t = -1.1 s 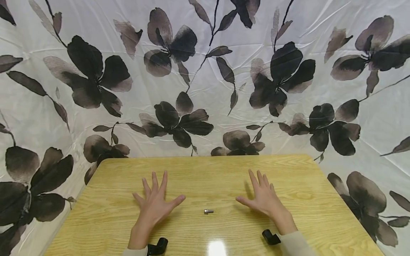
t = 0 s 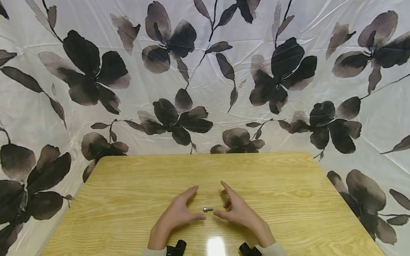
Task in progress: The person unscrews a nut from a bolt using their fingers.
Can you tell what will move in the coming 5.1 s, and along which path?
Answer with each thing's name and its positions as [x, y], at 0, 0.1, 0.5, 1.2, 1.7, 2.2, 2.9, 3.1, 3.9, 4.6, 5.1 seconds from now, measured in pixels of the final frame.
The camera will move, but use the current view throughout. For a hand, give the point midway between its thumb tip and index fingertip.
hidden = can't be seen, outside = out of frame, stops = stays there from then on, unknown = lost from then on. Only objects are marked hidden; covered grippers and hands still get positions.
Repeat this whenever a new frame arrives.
small silver bolt: [208, 210] [208, 210] [208, 210] [208, 210] [208, 211] [208, 198] [210, 186] stops
small silver nut: [207, 210] [207, 210] [207, 210] [207, 210] [207, 212] [208, 198] [209, 186] stops
left hand: [197, 199] [197, 199] [199, 202] [199, 209] [200, 210] [200, 198] [201, 185] stops
right hand: [212, 195] [208, 196] [206, 202] [205, 210] [204, 210] [205, 198] [206, 184] [206, 184] stops

